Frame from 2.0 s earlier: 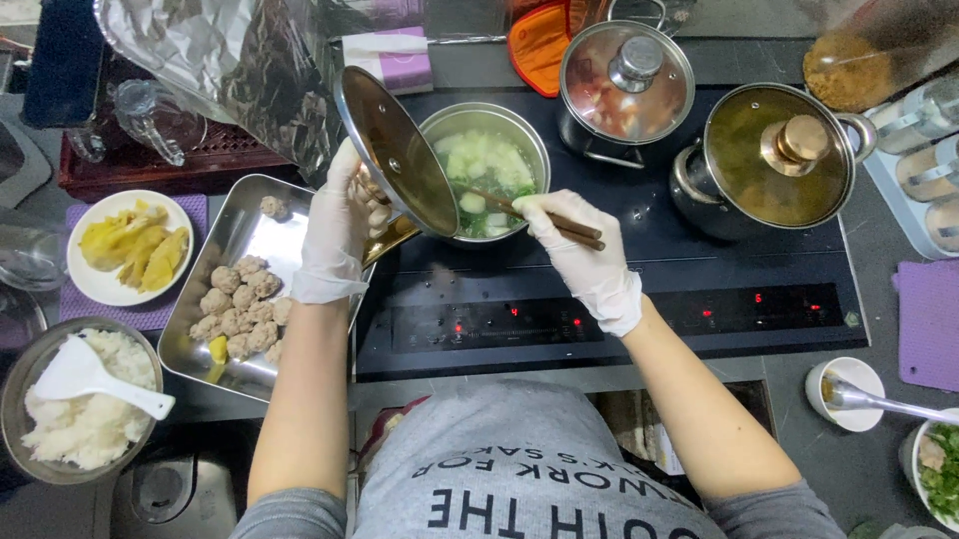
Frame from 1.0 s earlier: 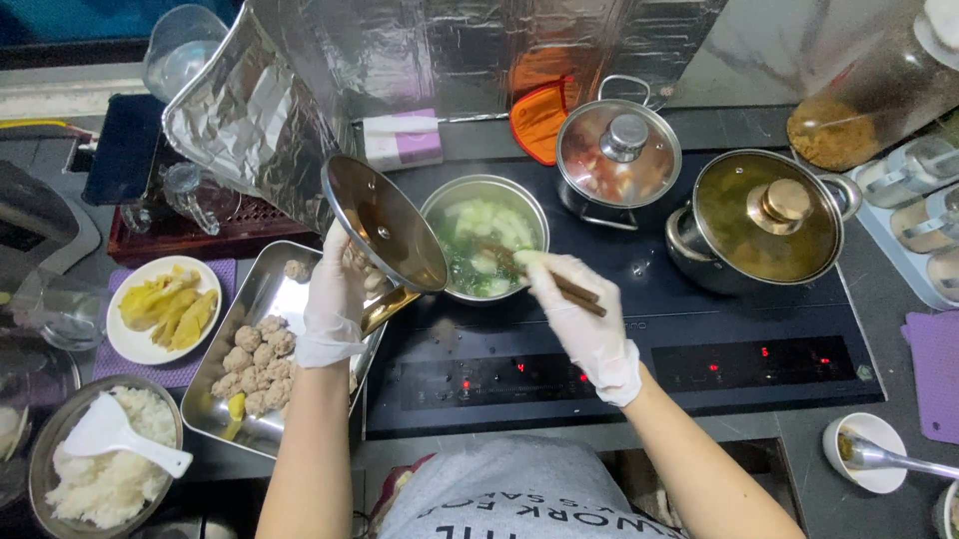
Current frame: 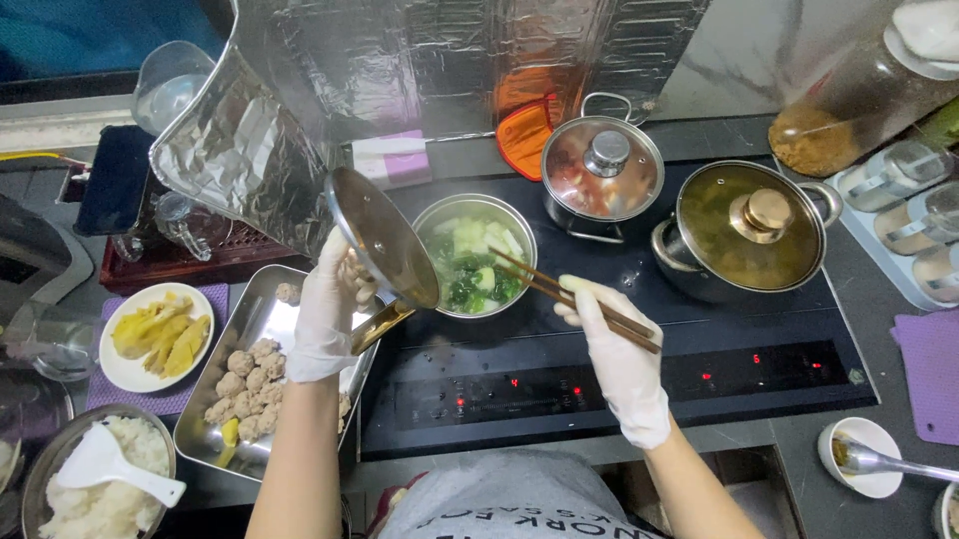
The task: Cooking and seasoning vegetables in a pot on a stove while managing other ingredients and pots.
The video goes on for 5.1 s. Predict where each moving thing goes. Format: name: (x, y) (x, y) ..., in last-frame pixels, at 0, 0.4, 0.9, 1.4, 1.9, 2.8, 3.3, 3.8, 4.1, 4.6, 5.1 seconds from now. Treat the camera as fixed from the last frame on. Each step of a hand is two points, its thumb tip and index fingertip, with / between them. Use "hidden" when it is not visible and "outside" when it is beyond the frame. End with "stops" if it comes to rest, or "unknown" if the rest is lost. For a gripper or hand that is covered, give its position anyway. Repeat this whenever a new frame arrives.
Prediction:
pair of wooden chopsticks: (575, 299) (646, 312) (680, 328) (620, 308) (594, 324) (597, 329) (587, 339) (588, 334) (614, 335) (727, 420) (772, 526)
glass saucepan lid with copper knob: (382, 240) (466, 246) (476, 256) stops
left hand: (349, 221)/(366, 252) (466, 236)/(439, 237) (494, 242)/(467, 241) (443, 319)/(442, 309) (390, 338)/(401, 332) (386, 327)/(398, 322) (365, 329)/(367, 318) (386, 341)/(389, 323) (399, 363)/(397, 349) (528, 393)/(529, 380) outside
right hand: (578, 291)/(568, 277) (673, 325)/(655, 305) (723, 344)/(699, 324) (671, 335)/(650, 315) (642, 336)/(615, 318) (648, 350)/(626, 331) (635, 351)/(610, 329) (634, 343)/(608, 323) (667, 352)/(635, 328) (793, 465)/(752, 422) outside

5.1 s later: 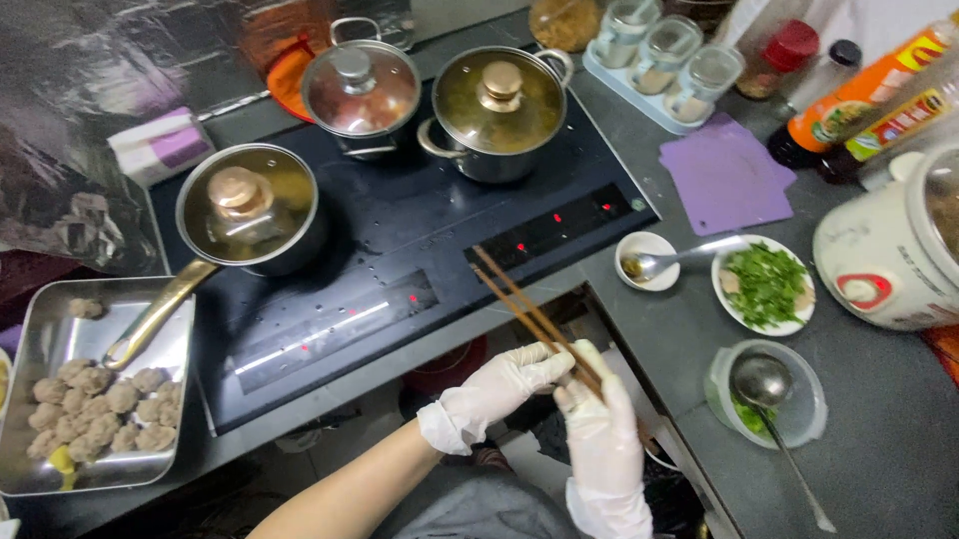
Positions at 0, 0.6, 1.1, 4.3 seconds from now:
pair of wooden chopsticks: (548, 332) (446, 366) (306, 285) (491, 276)
left hand: (567, 361)/(576, 365) (470, 335)/(509, 339) (332, 263)/(363, 268) (544, 284)/(541, 260)
right hand: (611, 380)/(587, 346) (501, 383)/(467, 358) (479, 319)/(471, 302) outside

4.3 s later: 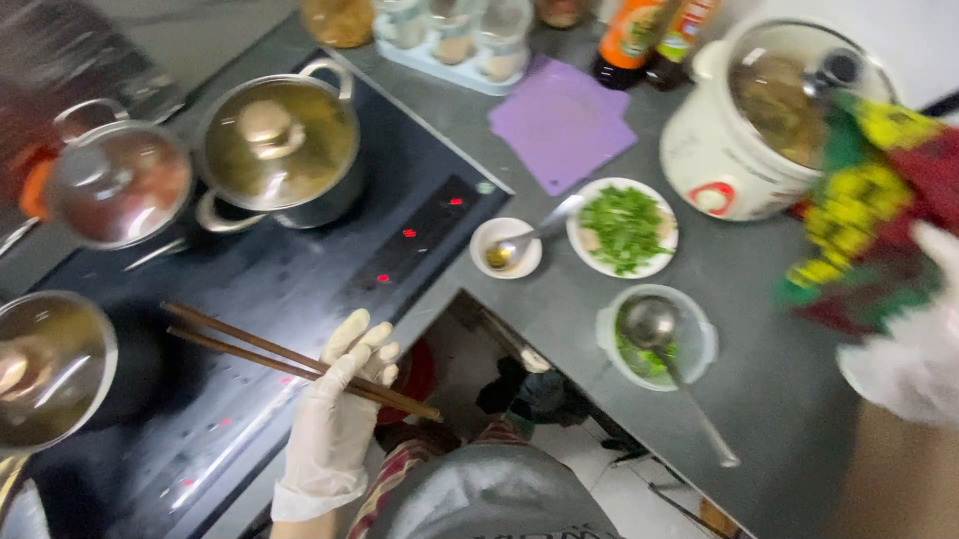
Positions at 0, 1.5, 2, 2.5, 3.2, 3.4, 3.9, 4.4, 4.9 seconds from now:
pair of wooden chopsticks: (304, 367) hidden hidden (489, 325) (505, 374) (512, 384) (512, 385) (501, 370) (489, 368)
green, red and yellow cloth: (872, 210) hidden (384, 130) stops
right hand: (850, 269)/(871, 205) outside (912, 471)/(892, 435) (877, 409)/(857, 381) (812, 361)/(777, 340) (801, 353)/(757, 334) (757, 364)/(772, 317) (797, 337)/(797, 312) (696, 323)/(695, 312)

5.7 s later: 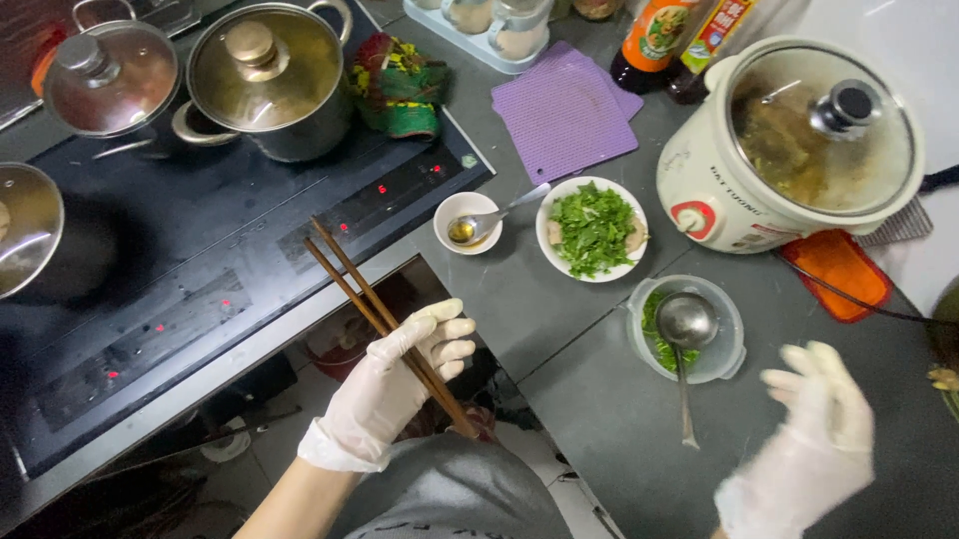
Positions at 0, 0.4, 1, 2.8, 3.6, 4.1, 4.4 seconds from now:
pair of wooden chopsticks: (390, 329) (316, 306) (270, 271) (371, 352) (379, 318) (383, 304) (423, 300)
small white bowl with spoon: (468, 223) (468, 223) (466, 216) (762, 301) stops
orange rectangular plastic lid: (836, 274) (836, 274) (836, 274) (836, 274) (832, 257) outside outside
left hand: (429, 322)/(461, 307) (355, 293)/(388, 280) (302, 262)/(338, 249) (402, 337)/(428, 321) unknown
right hand: (791, 371)/(785, 350) (461, 251)/(454, 266) (477, 230)/(482, 233) (780, 320)/(761, 328) (849, 291)/(838, 295) outside outside

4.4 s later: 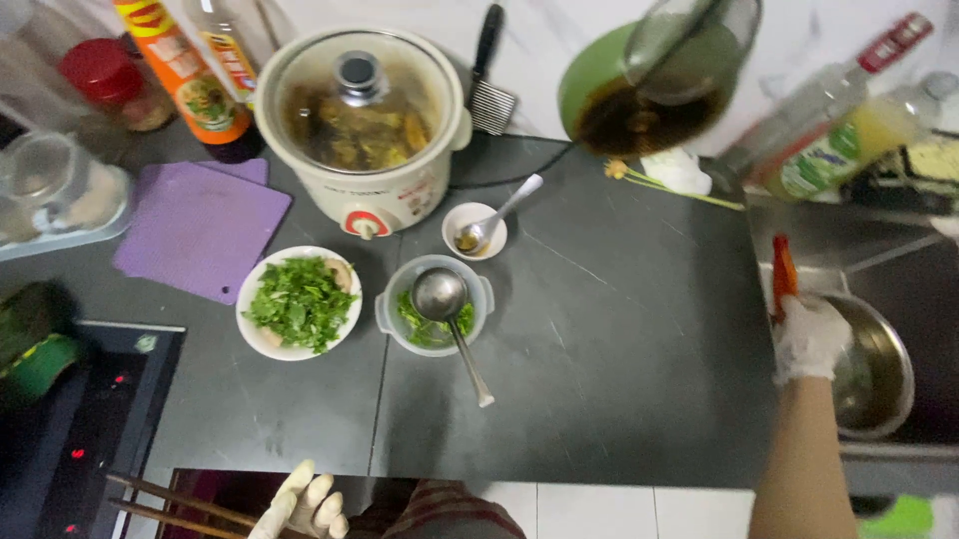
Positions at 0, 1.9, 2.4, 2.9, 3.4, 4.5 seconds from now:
pair of wooden chopsticks: (210, 517) outside outside outside outside outside
orange rectangular plastic lid: (784, 275) (453, 199) stops
left hand: (285, 496)/(305, 465) outside outside outside outside outside
right hand: (785, 298)/(788, 299) (366, 290)/(337, 286) outside outside outside outside

